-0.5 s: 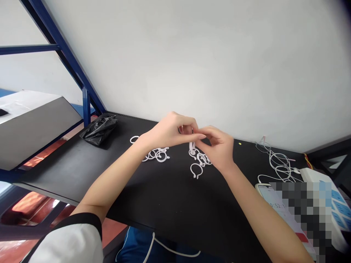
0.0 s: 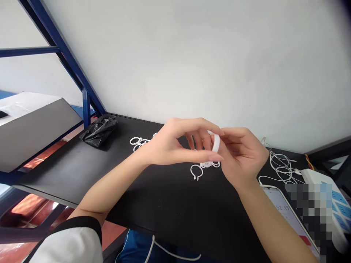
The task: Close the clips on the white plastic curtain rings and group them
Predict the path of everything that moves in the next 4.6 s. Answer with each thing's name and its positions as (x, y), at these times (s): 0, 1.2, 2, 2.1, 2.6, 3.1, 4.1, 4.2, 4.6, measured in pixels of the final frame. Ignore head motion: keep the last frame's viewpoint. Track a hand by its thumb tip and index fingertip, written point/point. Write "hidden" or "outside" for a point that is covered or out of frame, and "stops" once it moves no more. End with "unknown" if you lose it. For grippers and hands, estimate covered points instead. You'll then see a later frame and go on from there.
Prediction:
white plastic curtain ring: (215, 142) (203, 137) (198, 142) stops
left hand: (220, 164)/(224, 141) (215, 154)/(206, 134) (213, 162)/(210, 142) (213, 160)/(212, 142) (209, 157)/(212, 143) (207, 158)/(216, 146) (211, 158)/(210, 144) stops
right hand: (210, 140)/(215, 135) (201, 152)/(213, 166) (209, 151)/(215, 158) (211, 148)/(216, 155) (214, 150)/(219, 151) (216, 148)/(217, 151) (216, 146)/(218, 149) stops

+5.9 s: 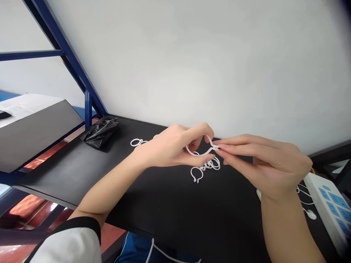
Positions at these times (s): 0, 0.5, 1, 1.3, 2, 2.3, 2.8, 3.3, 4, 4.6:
left hand: (212, 159)/(208, 144) (213, 158)/(207, 145) (212, 157)/(207, 145) (211, 157)/(207, 145) (211, 157)/(207, 145) (211, 158)/(207, 145) (211, 158)/(210, 145) (221, 167)/(215, 136) (213, 160)/(206, 145) (211, 159)/(205, 146)

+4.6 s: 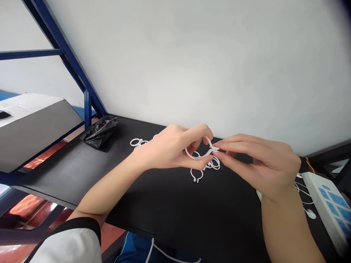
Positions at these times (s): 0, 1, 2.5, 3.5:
white plastic curtain ring: (199, 148) (194, 157) (177, 167) (205, 181)
left hand: (210, 159)/(205, 146) (208, 172)/(202, 159) (198, 185)/(192, 176) (222, 197)/(209, 178)
right hand: (219, 152)/(217, 153) (216, 165)/(213, 167) (194, 182)/(193, 186) (223, 185)/(229, 197)

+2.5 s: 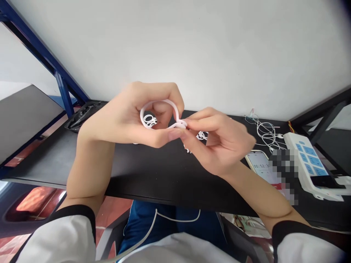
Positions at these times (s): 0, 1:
white plastic curtain ring: (160, 117) (192, 133)
left hand: (183, 132)/(176, 124) (208, 143)/(195, 131)
right hand: (179, 129)/(179, 134) (208, 131)/(214, 140)

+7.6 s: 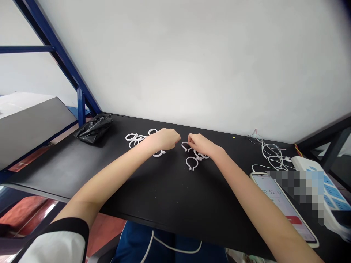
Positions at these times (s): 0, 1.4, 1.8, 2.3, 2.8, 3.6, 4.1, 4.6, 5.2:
white plastic curtain ring: (186, 146) (193, 131) (203, 138) (208, 143) (204, 145) (196, 144) (193, 145) (192, 151) (190, 147)
left hand: (172, 142)/(173, 146) (196, 141)/(194, 128) (207, 145)/(206, 133) (216, 162)/(210, 137) (215, 156)/(215, 146) (209, 155)/(206, 143) (205, 152)/(203, 147) (206, 157)/(201, 153) (206, 157)/(200, 154)
right hand: (190, 143)/(190, 145) (184, 130)/(190, 138) (182, 137)/(194, 152) (193, 141)/(189, 153) (184, 146)/(194, 159) (235, 143)/(223, 151) (230, 150)/(218, 154) (219, 155)/(204, 155) (209, 155)/(202, 160)

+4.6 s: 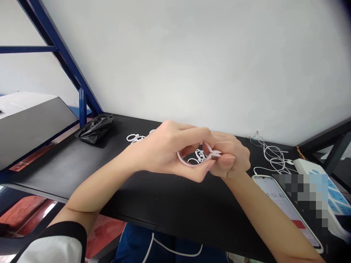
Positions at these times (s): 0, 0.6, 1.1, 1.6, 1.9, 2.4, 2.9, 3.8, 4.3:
white plastic curtain ring: (194, 153) (192, 150) (192, 152) (193, 152) (193, 153) (194, 153) (193, 150) (174, 146) hidden
left hand: (209, 160)/(203, 156) (209, 161)/(203, 157) (207, 162)/(202, 159) (206, 160)/(200, 159) (206, 162)/(200, 160) (204, 159)/(202, 160) (200, 155)/(201, 155) (178, 153)/(178, 147) (178, 154)/(176, 147)
right hand: (222, 159)/(206, 158) (212, 158)/(204, 163) (211, 158)/(203, 161) (211, 157)/(203, 162) (213, 157)/(208, 166) (214, 156)/(209, 166) (212, 149)/(209, 159) (198, 155)/(198, 155) (197, 164)/(191, 159)

